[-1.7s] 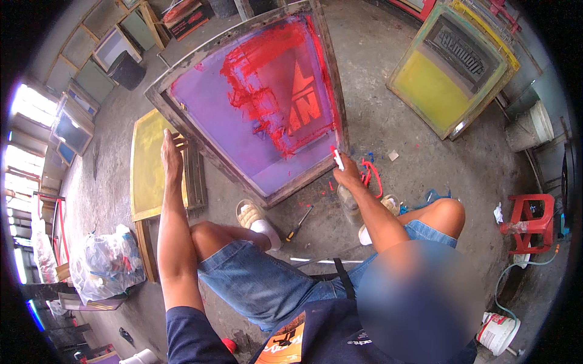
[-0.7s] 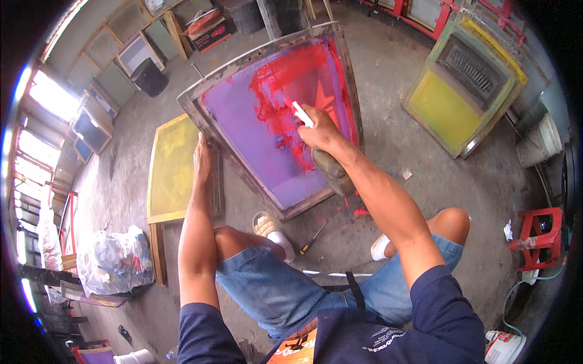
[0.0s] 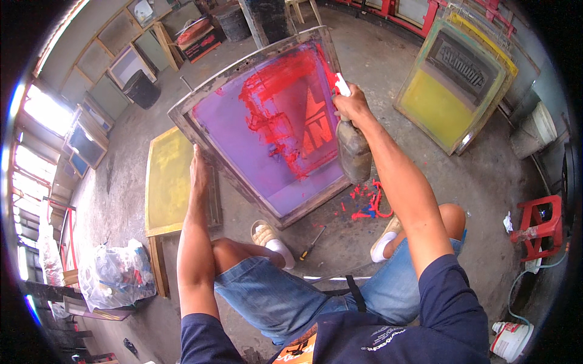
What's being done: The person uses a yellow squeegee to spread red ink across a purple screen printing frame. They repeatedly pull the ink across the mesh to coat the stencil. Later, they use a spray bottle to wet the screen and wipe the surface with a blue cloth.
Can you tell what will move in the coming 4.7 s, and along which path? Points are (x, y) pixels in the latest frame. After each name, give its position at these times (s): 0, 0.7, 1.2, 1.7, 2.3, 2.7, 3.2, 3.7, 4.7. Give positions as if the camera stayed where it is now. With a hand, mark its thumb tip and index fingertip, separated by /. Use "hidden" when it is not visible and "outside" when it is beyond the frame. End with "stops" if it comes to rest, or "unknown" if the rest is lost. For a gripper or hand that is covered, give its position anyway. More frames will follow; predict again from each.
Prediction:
purple screen printing frame with red ink: (273, 126) (282, 119) (280, 125) (278, 136) (263, 139) (280, 137) (279, 126) (273, 130) (273, 117)
spray bottle with red and white nozzle: (351, 139) (394, 195) (430, 188) stops
blue cloth: hidden hidden hidden hidden (405, 237) (459, 226) (461, 153) (354, 96) (320, 81)
left hand: (194, 147)/(205, 147) (192, 151)/(199, 152) (187, 146)/(183, 144) (178, 145)/(173, 140) (176, 136)/(171, 132) (177, 137)/(174, 128) (184, 141)/(192, 138) (179, 131)/(195, 137) (182, 132)/(196, 142)
right hand: (337, 98)/(336, 94) (400, 172)/(405, 165) (435, 182)/(439, 187) (470, 119)/(472, 118) (403, 250)/(413, 240) (469, 230)/(463, 225) (476, 157)/(469, 134) (352, 93)/(356, 76) (312, 85)/(313, 80)

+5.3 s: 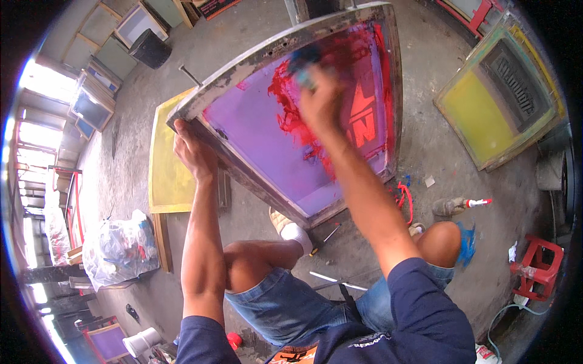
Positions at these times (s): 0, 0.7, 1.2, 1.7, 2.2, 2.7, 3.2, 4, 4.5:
purple screen printing frame with red ink: (301, 111) (288, 128) (291, 133) (297, 136) (301, 120) (305, 119) (302, 121) (298, 126) (305, 123)
blue cloth: (305, 66) (336, 85) (302, 88) (292, 105) (287, 151) (316, 160) (350, 172) (371, 163) (336, 109)
left hand: (175, 123)/(197, 127) (184, 114)/(201, 118) (185, 114)/(202, 117) (181, 112)/(199, 115) (179, 114)/(191, 115) (175, 116)/(178, 113) (171, 112)/(174, 106) (166, 116)/(162, 107) (169, 117)/(174, 104)
right hand: (311, 87)/(308, 78) (328, 94)/(324, 81) (310, 105)/(304, 96) (293, 130)/(285, 122) (304, 156)/(305, 143) (320, 166)/(324, 160) (343, 168)/(349, 167) (350, 156)/(353, 154) (346, 139)/(350, 129)

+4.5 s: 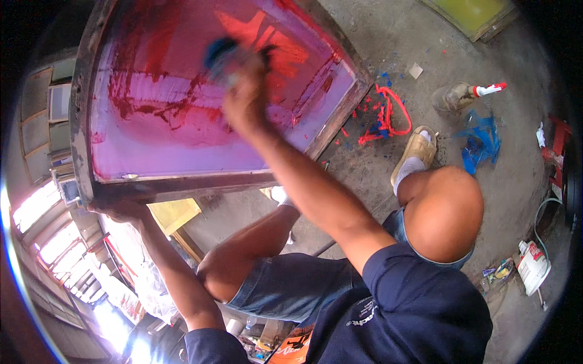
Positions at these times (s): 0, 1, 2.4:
purple screen printing frame with red ink: (214, 91) (222, 82) (180, 105)
blue cloth: (230, 57) (303, 72) (192, 45)
left hand: (91, 207)/(93, 184) (91, 205)/(92, 186) (99, 191)/(122, 171)
right hand: (265, 80)/(263, 66) (295, 82)/(293, 66) (204, 48)/(185, 39)

